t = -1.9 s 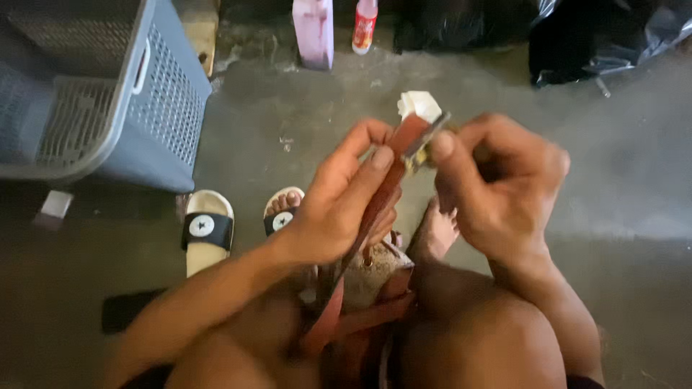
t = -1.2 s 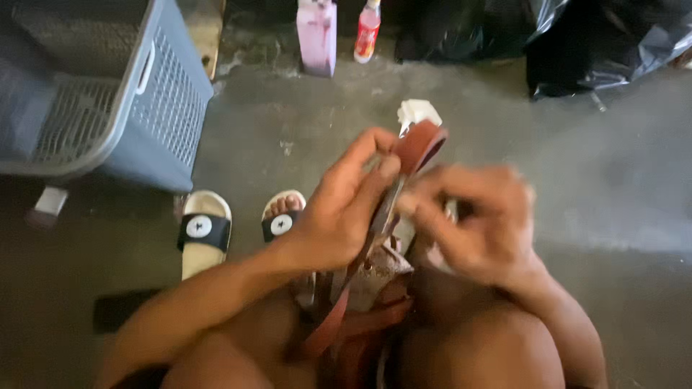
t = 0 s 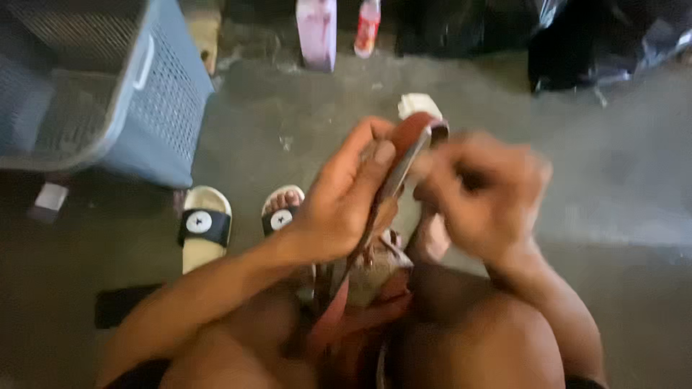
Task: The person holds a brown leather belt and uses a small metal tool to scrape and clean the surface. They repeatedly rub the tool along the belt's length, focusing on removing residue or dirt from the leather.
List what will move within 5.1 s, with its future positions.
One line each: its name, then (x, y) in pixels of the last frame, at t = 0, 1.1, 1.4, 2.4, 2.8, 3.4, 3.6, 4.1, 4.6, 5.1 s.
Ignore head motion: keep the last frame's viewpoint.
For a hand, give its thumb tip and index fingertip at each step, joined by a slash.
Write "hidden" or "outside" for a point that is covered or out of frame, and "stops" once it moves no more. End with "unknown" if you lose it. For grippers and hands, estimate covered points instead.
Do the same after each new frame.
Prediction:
brown leather belt strap: (378, 205) (375, 206) (372, 193) (367, 203) (367, 205) (383, 210) (386, 208) (388, 206) (382, 205) (377, 203)
small grey and yellow scraping tool: (410, 170) (380, 220) (395, 180) (423, 162) (399, 213) (395, 215) (405, 199) (416, 187) (395, 210) (392, 199)
left hand: (392, 150)/(405, 159) (385, 162)/(389, 161) (378, 146)/(386, 148) (368, 164)/(369, 147) (369, 167)/(369, 145) (385, 179)/(381, 155) (387, 178)/(386, 157) (395, 164)/(367, 196) (388, 161)/(378, 190) (380, 152)/(357, 188)
right hand: (421, 152)/(428, 176) (383, 210)/(397, 225) (405, 163)/(427, 191) (412, 177)/(441, 159) (414, 204)/(418, 195) (401, 207)/(407, 189) (412, 191)/(433, 172) (422, 171)/(452, 166) (397, 185)/(422, 176) (391, 171)/(417, 166)

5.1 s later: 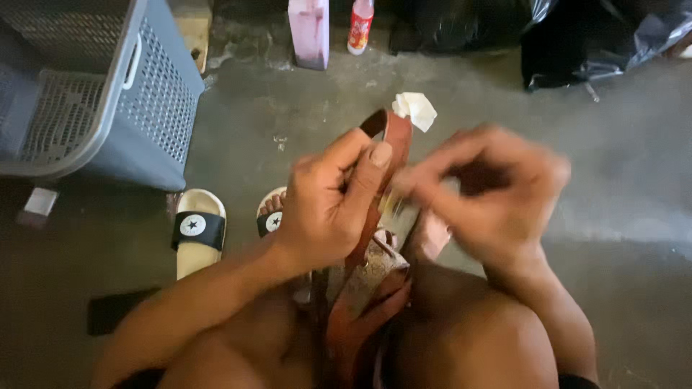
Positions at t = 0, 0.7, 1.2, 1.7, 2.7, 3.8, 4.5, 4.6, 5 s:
brown leather belt strap: (377, 205) (378, 205) (371, 203) (375, 204) (374, 204) (390, 211) (382, 204) stops
small grey and yellow scraping tool: (393, 201) (443, 140) (424, 176) (406, 191) (417, 197) (422, 182) (387, 224) (413, 184) (442, 147)
left hand: (381, 154)/(356, 190) (379, 152)/(361, 189) (374, 146)/(360, 182) (377, 149)/(358, 186) (380, 149)/(363, 184) (397, 177)/(390, 183) (393, 160)/(387, 182) (392, 165)/(394, 182) (389, 167)/(410, 158)
right hand: (391, 173)/(418, 168) (457, 107)/(482, 129) (424, 178)/(447, 155) (412, 188)/(429, 170) (434, 180)/(437, 157) (438, 163)/(451, 158) (389, 210)/(398, 189) (421, 161)/(436, 149) (450, 127)/(474, 126)

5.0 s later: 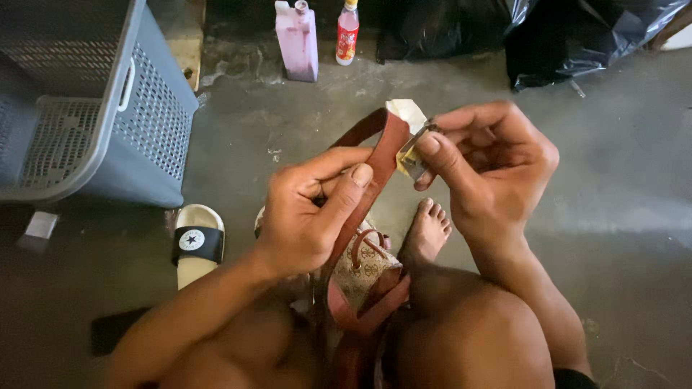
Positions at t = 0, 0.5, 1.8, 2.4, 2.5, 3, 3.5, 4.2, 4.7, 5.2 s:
brown leather belt strap: (362, 207) (359, 208) (340, 192) (337, 192) (338, 193) (337, 199) (337, 197) (357, 202) (360, 206) (352, 210)
small grey and yellow scraping tool: (414, 152) (390, 173) (393, 131) (381, 141) (375, 159) (367, 177) (386, 140) (438, 144) (412, 159) (377, 184)
left hand: (363, 174)/(385, 164) (362, 166)/(391, 155) (348, 144)/(377, 148) (345, 143)/(374, 162) (348, 148)/(375, 157) (347, 152)/(371, 175) (345, 146)/(357, 179) (359, 164)/(383, 183) (363, 169)/(356, 202) (361, 163)/(350, 199)
right hand: (419, 133)/(442, 131) (410, 141)/(422, 144) (403, 100)/(425, 105) (404, 107)/(416, 123) (395, 126)/(402, 136) (378, 148)/(398, 154) (405, 113)/(422, 124) (460, 118)/(479, 130) (424, 131)/(443, 140) (392, 151)/(417, 157)

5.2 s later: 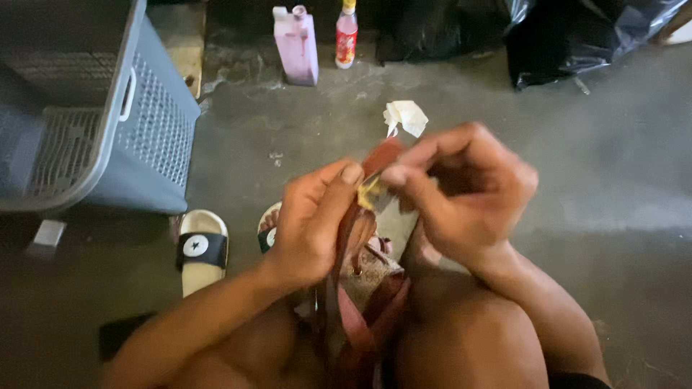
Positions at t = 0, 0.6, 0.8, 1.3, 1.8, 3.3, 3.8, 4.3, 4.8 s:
brown leather belt strap: (349, 219) (342, 218) (343, 221) (342, 217) (341, 230) (345, 225) (346, 228) (343, 226) (339, 208)
small grey and yellow scraping tool: (374, 192) (360, 189) (357, 191) (372, 153) (360, 209) (381, 170) (365, 195) (355, 200) (370, 150)
left hand: (357, 171)/(348, 208) (348, 165)/(372, 198) (348, 170)/(367, 204) (348, 166)/(358, 206) (352, 183)/(360, 221) (357, 178)/(355, 213) (351, 173)/(362, 214) (338, 175)/(366, 202) (341, 156)/(348, 202)
right hand: (388, 159)/(414, 164) (372, 154)/(391, 163) (381, 151)/(393, 162) (390, 117)/(407, 131) (365, 183)/(392, 185) (400, 130)/(421, 138) (389, 152)/(403, 162) (372, 160)/(397, 169) (388, 109)/(408, 121)

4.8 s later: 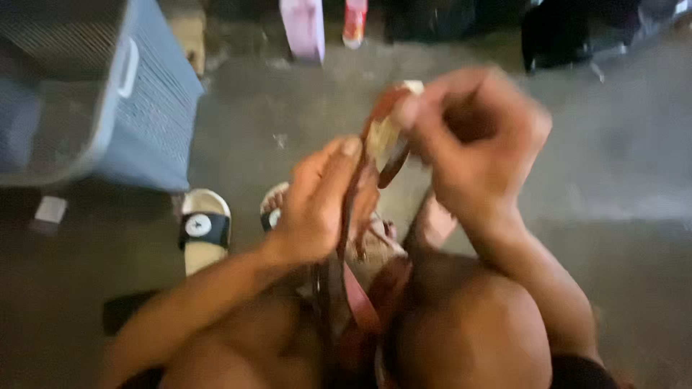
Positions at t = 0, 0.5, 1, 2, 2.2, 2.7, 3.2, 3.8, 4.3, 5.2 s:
brown leather belt strap: (350, 198) (354, 202) (356, 220) (347, 218) (347, 218) (345, 220) (347, 220) (344, 224) (352, 219) (353, 212)
small grey and yellow scraping tool: (384, 137) (430, 131) (429, 130) (388, 178) (393, 162) (375, 211) (389, 160) (374, 210) (389, 169) (392, 154)
left hand: (354, 143)/(359, 191) (353, 163)/(362, 211) (385, 181)/(370, 224) (379, 180)/(362, 217) (382, 174)/(367, 216) (374, 175)/(380, 215) (379, 172)/(371, 214) (367, 180)/(377, 215) (374, 168)/(368, 210) (371, 163)/(374, 202)
right hand: (405, 95)/(425, 107) (454, 103)/(466, 111) (453, 110)/(477, 107) (408, 142)/(424, 146) (410, 126)/(430, 131) (376, 189)/(393, 178) (395, 128)/(418, 118) (383, 169)/(399, 183) (394, 134)/(420, 135) (400, 114)/(424, 115)

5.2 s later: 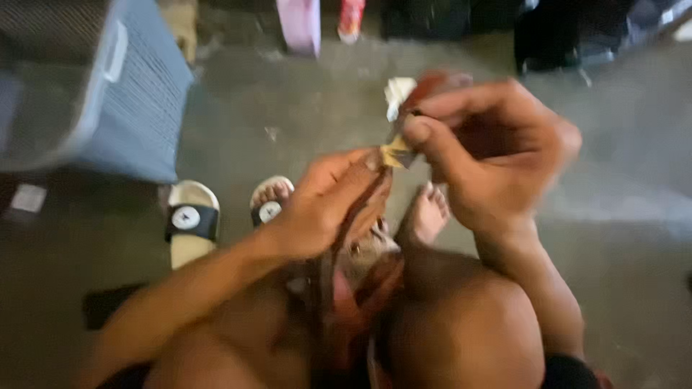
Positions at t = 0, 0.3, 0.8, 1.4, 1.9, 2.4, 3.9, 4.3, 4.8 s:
brown leather belt strap: (356, 207) (362, 220) (363, 230) (362, 219) (353, 204) (353, 200) (342, 192) (304, 183) (364, 201)
small grey and yellow scraping tool: (398, 150) (390, 196) (382, 221) (397, 174) (479, 122) (469, 131) (451, 154) (392, 226) (369, 232)
left hand: (377, 158)/(376, 198) (378, 174)/(370, 219) (383, 183)/(379, 216) (379, 172)/(377, 212) (364, 166)/(353, 216) (355, 166)/(349, 213) (350, 157)/(379, 116) (314, 128)/(350, 82) (366, 169)/(375, 110)
right hand: (408, 110)/(432, 112) (399, 150)/(410, 166) (380, 199)/(402, 187) (405, 139)/(428, 136) (505, 97)/(508, 106) (487, 108)/(491, 103) (474, 144)/(473, 141) (392, 242)/(393, 212) (367, 233)/(399, 235)

